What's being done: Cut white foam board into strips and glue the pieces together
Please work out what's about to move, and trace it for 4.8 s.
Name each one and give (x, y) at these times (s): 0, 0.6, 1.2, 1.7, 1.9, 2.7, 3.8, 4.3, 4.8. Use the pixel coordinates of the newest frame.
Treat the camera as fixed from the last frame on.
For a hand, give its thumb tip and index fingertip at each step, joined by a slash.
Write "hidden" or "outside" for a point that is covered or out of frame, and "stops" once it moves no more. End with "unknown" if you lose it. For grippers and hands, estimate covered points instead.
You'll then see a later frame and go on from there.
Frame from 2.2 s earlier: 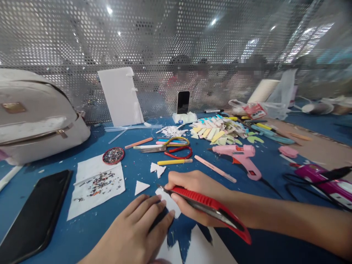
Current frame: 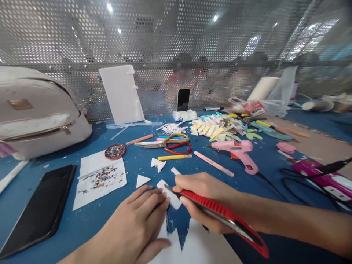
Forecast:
red utility knife: (219, 213) (228, 224) (244, 245) (252, 257) (278, 239) (227, 197) (211, 180) (211, 185) (212, 188)
white foam strip: (168, 197) (168, 197) (168, 197) (168, 197) (168, 197) (172, 190) (167, 187) stops
white foam strip: (171, 193) (171, 193) (171, 193) (171, 193) (171, 193) (174, 186) (177, 192) (177, 196) (178, 196)
left hand: (170, 243)/(174, 203) (170, 244)/(174, 205) (168, 239)/(174, 208) (167, 235)/(174, 210) (168, 214)/(174, 206) (165, 189)/(165, 186) (179, 190)/(169, 189) (178, 195)/(168, 189) (180, 198)/(170, 185)
right hand: (183, 201)/(187, 203) (188, 209)/(192, 213) (200, 223)/(208, 230) (214, 235)/(223, 246) (218, 215)/(215, 213) (193, 183)/(189, 178) (178, 184)/(184, 166) (182, 193)/(183, 168) (179, 197)/(185, 166)

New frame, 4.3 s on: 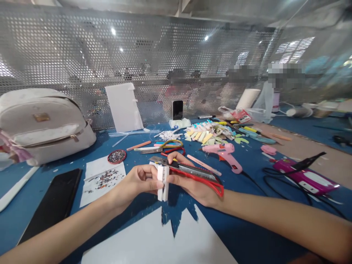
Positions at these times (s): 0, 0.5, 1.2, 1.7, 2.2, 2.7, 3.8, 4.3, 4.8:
red utility knife: (191, 175) (192, 176) (194, 174) (204, 165) (193, 179) (205, 170) (174, 202) stops
white foam strip: (160, 183) (161, 182) (161, 185) (152, 172) (157, 178) (141, 152) (168, 191) (168, 195) (167, 194)
white foam strip: (166, 183) (167, 183) (167, 184) (172, 167) (169, 183) stops
left hand: (167, 183)/(160, 182) (170, 187)/(162, 179) (170, 185)/(156, 180) (159, 170)/(149, 167) (163, 174)/(154, 170) (146, 151)/(149, 148) (176, 197)/(164, 187) (175, 193)/(165, 189) (174, 203)/(161, 190)
right hand: (168, 178)/(172, 163) (167, 182)/(174, 162) (166, 176)/(174, 162) (177, 159)/(185, 151) (167, 176)/(174, 163) (182, 172)/(188, 177) (165, 184)/(174, 192) (170, 171)/(176, 179) (167, 180)/(174, 189)

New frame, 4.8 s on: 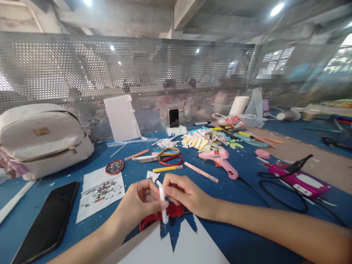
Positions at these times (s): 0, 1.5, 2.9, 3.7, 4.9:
white foam strip: (163, 204) (155, 187) (161, 193) (155, 190) (141, 192)
left hand: (171, 213)/(158, 199) (160, 180)/(154, 185) (165, 187)/(164, 191) (164, 185)/(154, 189) (154, 193)/(153, 192)
right hand: (162, 189)/(170, 198) (163, 182)/(173, 189) (165, 178)/(173, 186) (164, 178)/(176, 184) (170, 187)/(165, 179)

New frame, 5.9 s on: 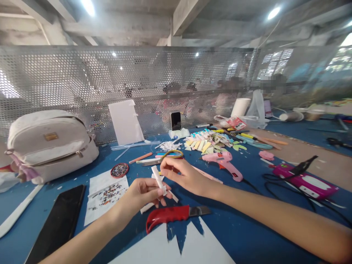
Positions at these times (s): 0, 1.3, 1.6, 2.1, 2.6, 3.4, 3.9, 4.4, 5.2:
notched white foam strip: (159, 180) (151, 179) (150, 177) (153, 179) (153, 179) (157, 182) stops
left hand: (169, 190)/(173, 191) (165, 186)/(156, 182) (161, 181)/(154, 178) (164, 186)/(158, 184) (165, 188)/(161, 184) (169, 196)/(162, 192) (171, 196)/(163, 191) stops
right hand: (160, 172)/(163, 175) (163, 184)/(169, 191) (163, 176)/(168, 183) (165, 186)/(169, 191) (162, 185)/(167, 189) (161, 186)/(166, 189) (164, 184)/(171, 189) (166, 185)/(172, 191) (168, 185)/(172, 191)

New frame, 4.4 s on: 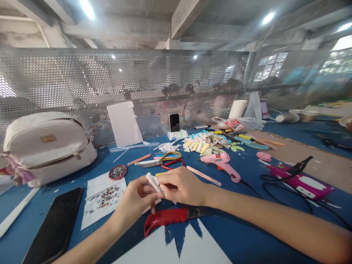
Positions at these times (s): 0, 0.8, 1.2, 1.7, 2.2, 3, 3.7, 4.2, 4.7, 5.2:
notched white foam strip: (155, 184) (155, 185) (156, 187) (149, 181) (154, 185) (154, 187) (139, 176) (143, 188) (147, 187) (147, 187)
small white foam double-triangle piece: hidden hidden hidden hidden hidden (155, 179) (155, 179) (155, 179) (155, 179) (151, 185)
left hand: (169, 195)/(162, 190) (169, 196)/(161, 190) (169, 198)/(162, 192) (163, 189)/(155, 188) (169, 197)/(159, 190) (169, 199)/(158, 195) (139, 177)/(139, 178) (134, 181)/(139, 183) (139, 181)/(147, 174) (148, 179)/(148, 178)
right hand: (164, 187)/(170, 193) (166, 187)/(171, 192) (164, 191)/(167, 198) (165, 186)/(171, 191) (167, 193)/(170, 198) (167, 195)/(172, 199) (163, 142)/(163, 139) (161, 182)/(158, 178) (159, 177)/(157, 175) (153, 183)/(153, 176)

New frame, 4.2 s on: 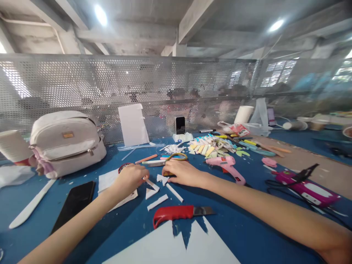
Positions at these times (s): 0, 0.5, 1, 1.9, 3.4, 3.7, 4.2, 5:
small white foam double-triangle piece: (162, 179) (162, 179) (159, 183) (155, 168) (159, 171) (158, 171) (163, 181) (160, 171)
left hand: (143, 178)/(148, 181) (148, 179)/(155, 173) (157, 177)/(156, 176) (157, 168)/(153, 169) (163, 173)/(158, 170) (164, 175)/(156, 171) (165, 178)/(166, 182) (162, 169)/(158, 172)
right hand: (168, 181)/(165, 177) (166, 176)/(165, 174) (162, 181)/(161, 174) (159, 179)/(158, 169) (161, 173)/(160, 179) (160, 171)/(168, 176) (164, 173)/(173, 178) (161, 164)/(168, 173)

